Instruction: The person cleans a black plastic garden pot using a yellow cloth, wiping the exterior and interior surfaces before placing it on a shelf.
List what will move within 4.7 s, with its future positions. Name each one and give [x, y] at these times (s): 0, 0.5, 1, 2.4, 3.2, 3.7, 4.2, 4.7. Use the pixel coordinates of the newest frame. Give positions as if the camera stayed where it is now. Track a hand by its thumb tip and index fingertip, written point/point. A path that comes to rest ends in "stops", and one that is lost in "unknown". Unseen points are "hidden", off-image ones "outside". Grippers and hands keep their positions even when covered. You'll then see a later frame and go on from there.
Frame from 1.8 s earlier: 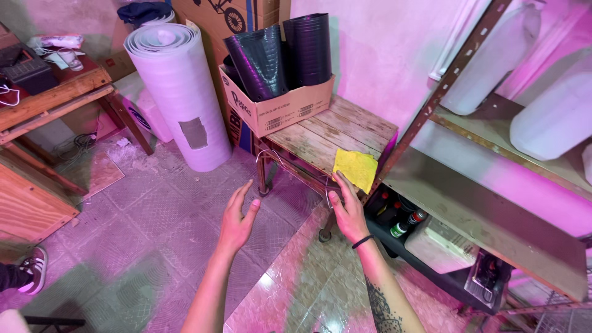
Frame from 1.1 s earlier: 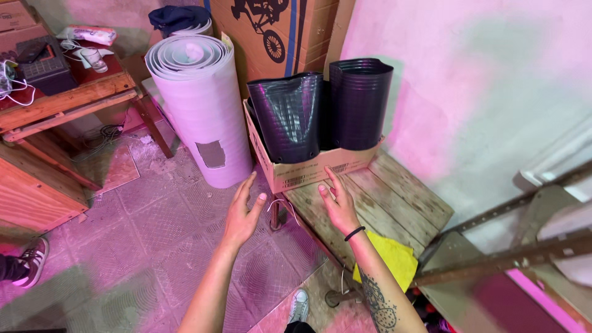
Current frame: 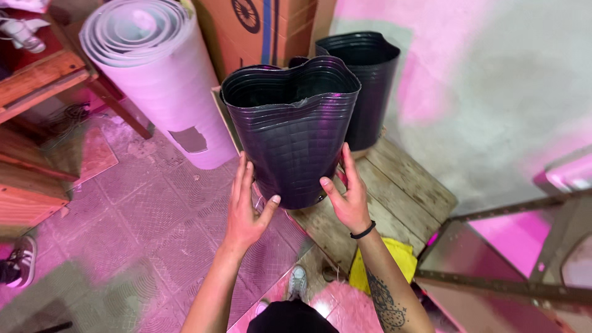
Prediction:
black plastic garden pot: [292, 132] [356, 248] [371, 248] [364, 240] [354, 240] [381, 240] [382, 242] [370, 237]
yellow cloth: [388, 264] [388, 264] [388, 264] [373, 269] [367, 277] [393, 269] [386, 273] [373, 273]
left hand: [277, 197]/[250, 160] [325, 273]/[323, 238] [368, 291]/[372, 262] [351, 296]/[352, 262] [340, 300]/[345, 261] [357, 301]/[353, 258] [380, 304]/[377, 253] [360, 283]/[354, 239]
right hand: [322, 179]/[345, 145] [368, 289]/[390, 268] [374, 287]/[386, 271] [378, 298]/[386, 270] [354, 285]/[360, 263] [371, 282]/[377, 258] [361, 294]/[363, 271] [358, 289]/[358, 264]

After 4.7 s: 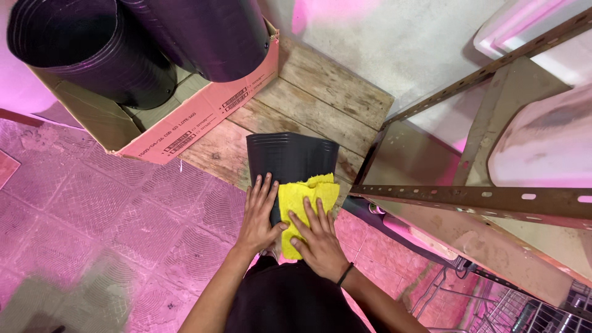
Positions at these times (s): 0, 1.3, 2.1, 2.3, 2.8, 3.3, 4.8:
black plastic garden pot: [290, 178] [297, 176] [275, 182] [278, 181] [288, 173] [265, 179] [279, 183]
yellow cloth: [308, 211] [313, 205] [316, 186] [310, 185] [310, 199] [292, 185] [306, 194]
left hand: [290, 229]/[278, 183] [297, 226]/[292, 189] [270, 219]/[255, 186] [268, 223]/[256, 188] [298, 226]/[294, 189] [279, 229]/[264, 190] [294, 227]/[282, 188]
right hand: [294, 232]/[290, 206] [296, 231]/[294, 206] [295, 194]/[299, 172] [303, 197]/[312, 168] [291, 229]/[291, 202] [276, 213]/[276, 184] [290, 213]/[289, 190]

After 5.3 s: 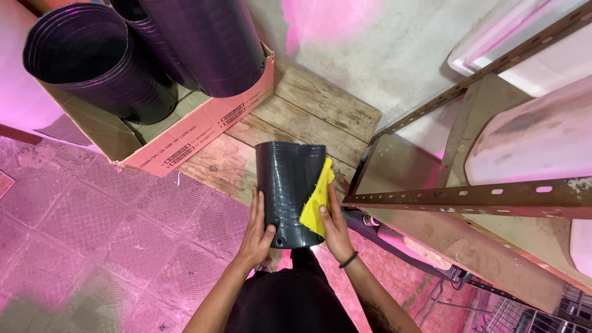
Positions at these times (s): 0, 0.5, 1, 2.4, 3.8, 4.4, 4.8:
black plastic garden pot: [290, 194] [288, 187] [271, 189] [276, 193] [276, 194] [282, 194] [289, 186]
yellow cloth: [318, 199] [306, 212] [295, 202] [310, 174] [312, 177] [311, 206] [313, 205]
left hand: [275, 222]/[262, 189] [289, 233]/[281, 197] [286, 242]/[274, 201] [291, 243]/[270, 199] [292, 243]/[278, 199] [270, 243]/[262, 203] [294, 236]/[289, 202]
right hand: [321, 204]/[331, 181] [283, 246]/[281, 221] [286, 226]/[285, 200] [288, 195]/[293, 173] [295, 197]/[301, 174] [308, 221]/[320, 190] [298, 231]/[306, 203]

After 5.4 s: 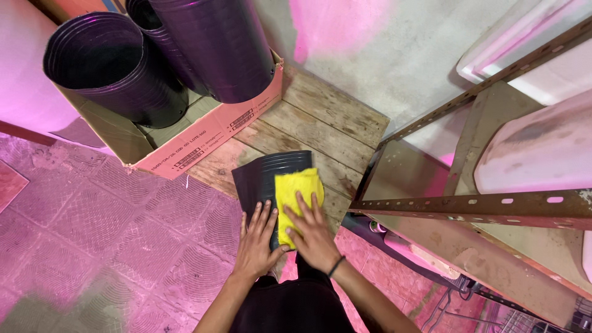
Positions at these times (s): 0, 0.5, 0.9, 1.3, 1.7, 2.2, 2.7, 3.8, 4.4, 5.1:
black plastic garden pot: [272, 192] [258, 202] [256, 219] [254, 234] [307, 260] [393, 319] [429, 262] [421, 199] [424, 204] [424, 204]
yellow cloth: [299, 203] [284, 215] [291, 212] [288, 228] [329, 300] outside [445, 292] [431, 243] [394, 313] [328, 227]
left hand: [292, 248]/[278, 209] [267, 252]/[252, 220] [251, 259]/[225, 231] [235, 266]/[214, 236] [283, 303]/[274, 260] outside/[371, 311] [393, 285]/[405, 264] [385, 224]/[388, 203] [306, 326]/[303, 290] [172, 282]/[172, 237]
right hand: [288, 228]/[287, 203] [271, 241]/[270, 212] [287, 198]/[286, 186] [291, 221]/[290, 203] [335, 267]/[326, 256] outside/[428, 322] [440, 300]/[461, 283] [442, 244]/[445, 235] [409, 320]/[404, 303] [347, 230]/[343, 212]

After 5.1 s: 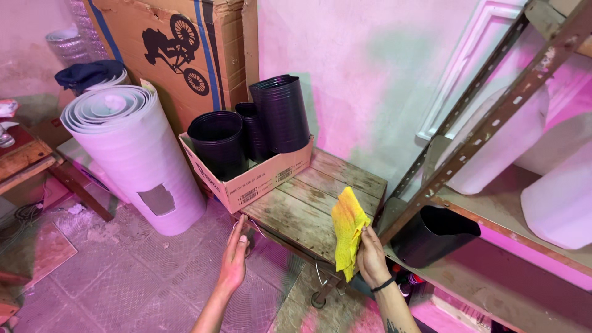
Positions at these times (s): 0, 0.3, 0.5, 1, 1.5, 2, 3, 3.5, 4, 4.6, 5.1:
black plastic garden pot: [281, 114] [281, 114] [281, 114] [281, 114] [280, 112] [307, 146] [331, 206] [326, 213] [323, 213] [338, 197] [333, 201]
yellow cloth: [349, 229] [340, 199] [336, 181] [317, 138] [306, 128] [332, 167] [344, 237] [341, 236] [338, 238] [354, 219] [342, 237]
left hand: [243, 235]/[243, 214] [243, 200]/[241, 183] [247, 185]/[245, 165] [267, 142]/[258, 129] [284, 143]/[260, 123] [301, 177]/[283, 157] [337, 246]/[331, 221] [331, 268]/[321, 231] [323, 266]/[313, 230] [326, 240]/[316, 216] [336, 239]/[330, 217]
right hand: [363, 229]/[358, 218] [352, 198]/[349, 188] [347, 181]/[345, 171] [321, 138]/[322, 133] [308, 126]/[307, 119] [332, 173]/[337, 159] [331, 260]/[330, 241] [332, 251]/[328, 235] [330, 254]/[327, 238] [345, 235]/[345, 217] [334, 259]/[326, 239]

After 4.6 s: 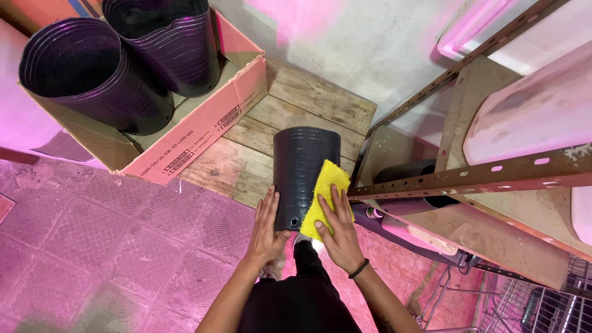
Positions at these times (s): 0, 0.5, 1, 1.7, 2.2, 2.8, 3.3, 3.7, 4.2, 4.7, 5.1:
black plastic garden pot: [304, 176] [298, 179] [287, 177] [271, 180] [298, 174] [287, 178] [269, 177] [263, 174] [298, 171] [285, 175] [272, 178]
yellow cloth: [328, 197] [312, 215] [303, 203] [300, 185] [317, 198] [319, 182] [293, 186] [293, 184] [315, 194] [310, 169] [305, 170]
left hand: [290, 235]/[278, 191] [303, 235]/[296, 194] [292, 240]/[274, 194] [269, 230]/[248, 193] [292, 232]/[283, 199] [299, 233]/[287, 197] [266, 228]/[255, 198] [252, 230]/[241, 202] [292, 223]/[293, 193] [293, 221]/[277, 183] [271, 220]/[257, 188]
right hand: [316, 221]/[317, 195] [303, 245]/[292, 222] [291, 231]/[282, 212] [297, 196]/[301, 173] [308, 221]/[305, 198] [308, 198]/[308, 175] [286, 207]/[282, 185] [292, 199]/[294, 173] [301, 223]/[300, 198] [292, 189]/[290, 170] [293, 183]/[291, 163]

